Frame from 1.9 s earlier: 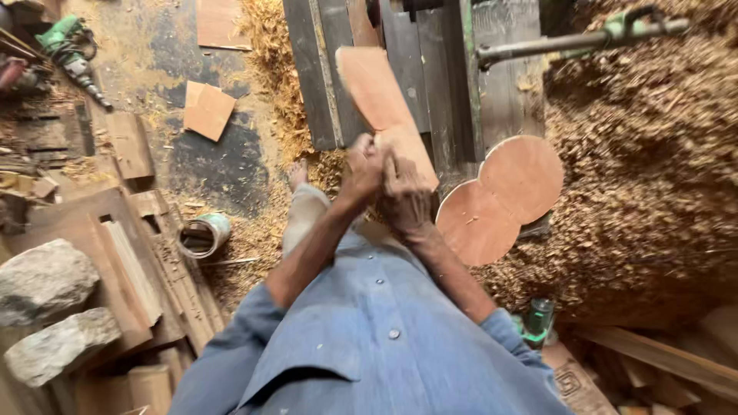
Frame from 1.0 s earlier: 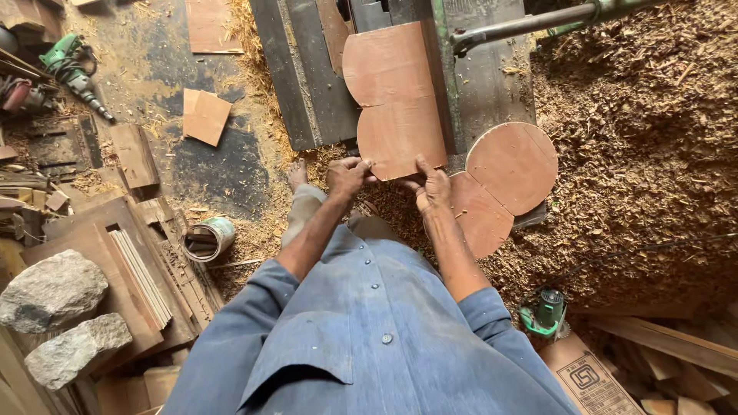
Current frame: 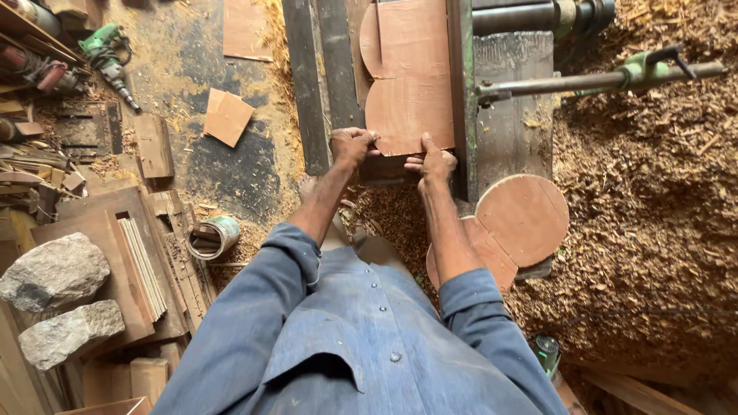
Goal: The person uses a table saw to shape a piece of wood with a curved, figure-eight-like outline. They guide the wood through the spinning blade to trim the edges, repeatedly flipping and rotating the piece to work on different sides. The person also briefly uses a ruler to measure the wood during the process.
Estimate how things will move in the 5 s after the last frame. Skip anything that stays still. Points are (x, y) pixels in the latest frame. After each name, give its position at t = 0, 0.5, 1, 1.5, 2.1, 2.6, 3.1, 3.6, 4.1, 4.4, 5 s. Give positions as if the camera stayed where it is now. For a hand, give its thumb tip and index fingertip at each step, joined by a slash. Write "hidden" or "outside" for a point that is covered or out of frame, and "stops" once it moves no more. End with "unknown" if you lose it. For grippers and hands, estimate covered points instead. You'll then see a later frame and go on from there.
plywood panel with straight edge: (412, 76) (412, 76) (460, 169) (429, 147) (426, 129) (417, 77) (414, 57) (409, 192) (370, 161) (360, 62) (256, 224)
left hand: (374, 134)/(374, 136) (370, 140)/(371, 146) (388, 182)/(393, 184) (399, 188)/(396, 182) (401, 181)/(398, 171) (390, 129)/(389, 126) (386, 178)/(387, 186) (236, 328)/(236, 330) (241, 316)/(238, 308) (246, 350)/(244, 345) (248, 374)/(255, 372)
right hand: (426, 136)/(423, 147) (427, 137)/(422, 145) (467, 262)/(456, 254) (433, 209)/(430, 208) (434, 187)/(424, 195) (423, 135)/(418, 145) (422, 113)/(416, 125) (422, 246)/(416, 252) (386, 214)/(382, 219) (368, 116)/(362, 120) (287, 231)/(283, 238)

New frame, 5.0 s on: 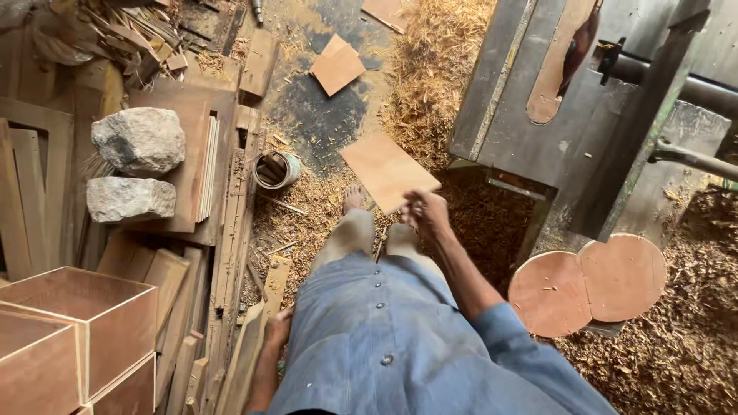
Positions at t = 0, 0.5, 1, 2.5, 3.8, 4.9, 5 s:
plywood panel with straight edge: (389, 171) (484, 119) stops
figure-eight plywood piece: (586, 286) (586, 286) (613, 286) (478, 86) (486, 120) (485, 110) (485, 110)
left hand: (297, 306)/(301, 307) (289, 280)/(289, 279) (367, 206)/(362, 207) (420, 124)/(412, 118) (429, 125)/(419, 117) (427, 120)/(415, 113) (427, 120)/(415, 112)
right hand: (415, 189)/(407, 194) (400, 246)/(399, 240) (583, 324)/(568, 328) (500, 167)/(508, 140) (503, 185)/(511, 166) (503, 176)/(507, 161) (502, 175)/(506, 160)

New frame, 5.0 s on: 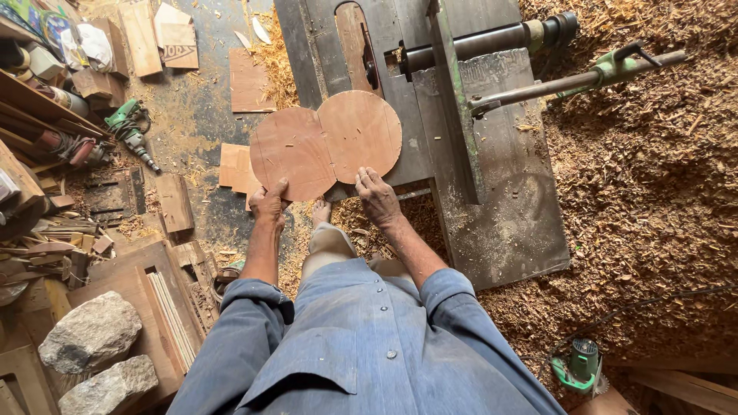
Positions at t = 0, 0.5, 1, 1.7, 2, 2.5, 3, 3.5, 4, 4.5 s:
figure-eight plywood piece: (327, 145) (328, 140) (327, 134) (322, 121) (321, 129) (320, 115) (318, 106) (317, 98) (316, 92) (331, 142)
left hand: (285, 181)/(277, 179) (285, 176)/(276, 173) (283, 168)/(274, 167) (280, 160)/(273, 157) (279, 166)/(272, 164) (278, 154)/(269, 152) (276, 143)/(268, 141) (275, 135)/(266, 135) (274, 132)/(267, 129) (312, 197)/(315, 195)
right hand: (364, 188)/(360, 175) (363, 182)/(359, 171) (361, 176)/(358, 171) (358, 163)/(357, 163) (358, 170)/(357, 167) (355, 157)/(354, 153) (352, 147)/(353, 148) (352, 137)/(353, 141) (350, 132)/(349, 132) (344, 197)/(353, 204)

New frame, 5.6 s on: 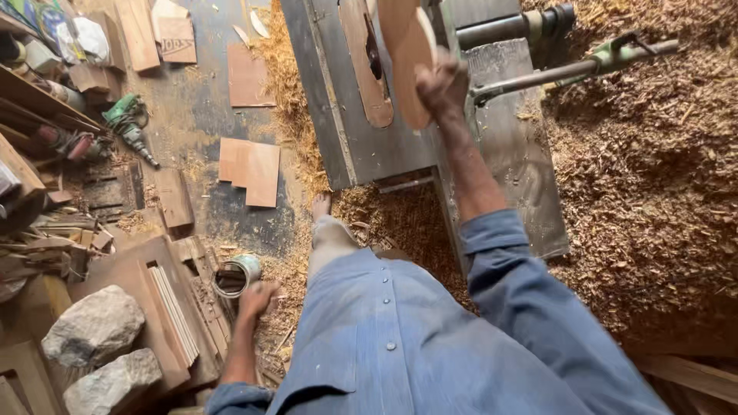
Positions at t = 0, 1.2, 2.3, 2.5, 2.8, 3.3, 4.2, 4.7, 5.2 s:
figure-eight plywood piece: (409, 48) (342, 160) (333, 150) (335, 147) (335, 145) (337, 141) (336, 137) (334, 130) (335, 120)
left hand: (276, 305)/(277, 311) (299, 202)/(298, 203) (293, 184)/(290, 181) (294, 180)/(290, 177) (294, 177)/(291, 174) (295, 175)/(293, 173) (295, 169)/(290, 168) (295, 162)/(292, 163) (295, 154)/(292, 154)
right hand: (424, 88)/(428, 87) (408, 177)/(409, 167) (368, 190)/(365, 181) (369, 187)/(365, 178) (370, 185)/(366, 176) (369, 183)/(368, 175) (369, 177)/(368, 171) (369, 166)/(368, 165) (370, 160)/(369, 157)

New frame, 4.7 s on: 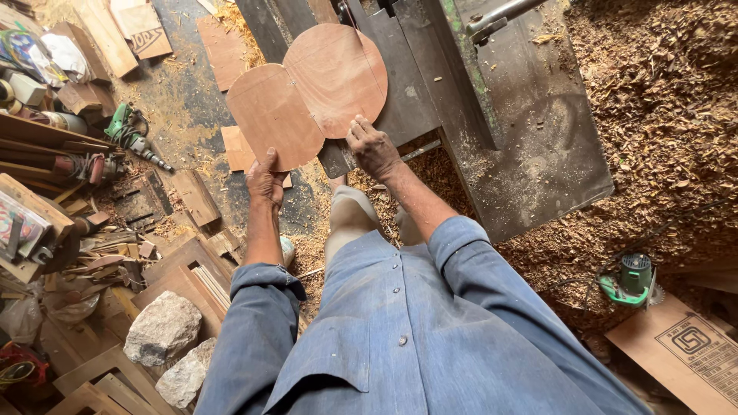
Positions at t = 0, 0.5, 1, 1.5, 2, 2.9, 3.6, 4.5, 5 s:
figure-eight plywood piece: (304, 100) (303, 87) (294, 71) (289, 60) (281, 66) outside (445, 213) (536, 207) outside
left hand: (272, 150)/(271, 148) (269, 139)/(268, 137) (261, 127)/(260, 124) (254, 116)/(254, 113) (251, 131)/(247, 126) (320, 275)/(313, 272) (345, 235)/(343, 236) (375, 300)/(375, 288) (353, 302)/(357, 292)
right hand: (355, 137)/(354, 134) (354, 128)/(353, 124) (345, 109)/(347, 111) (339, 102)/(339, 102) (328, 115)/(324, 94) (392, 14)/(407, 18) (454, 225)/(444, 207) (573, 219)/(570, 193) outside

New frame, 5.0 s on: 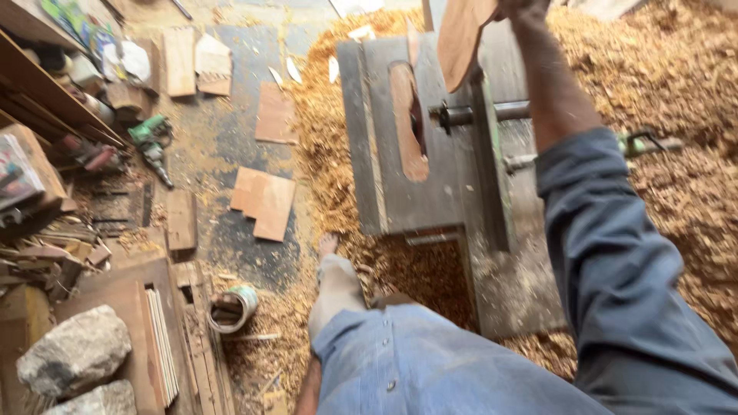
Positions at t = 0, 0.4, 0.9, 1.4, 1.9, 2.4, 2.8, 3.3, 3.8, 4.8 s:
figure-eight plywood piece: (464, 29) (394, 21) (510, 242) (558, 331) (581, 329) stops
tape measure: hidden hidden hidden (332, 314) (478, 311) (488, 319) (487, 313) (485, 311) (487, 308) hidden
left hand: (342, 362)/(346, 354) (342, 346)/(347, 337) (325, 371)/(332, 358) (340, 316)/(342, 307) (480, 309)/(508, 281) (475, 306)/(505, 291) (445, 257)/(450, 256) (450, 251)/(446, 253) (452, 249)/(450, 250) (330, 359)/(328, 356)
right hand: (468, 39)/(471, 36) (433, 47)/(436, 44) (547, 259)/(554, 258) (476, 327)/(490, 325) (489, 324)/(491, 316) (509, 341)/(513, 338) (535, 386)/(542, 386) (537, 384)/(540, 385) (534, 377)/(536, 380) (526, 318)/(573, 297)

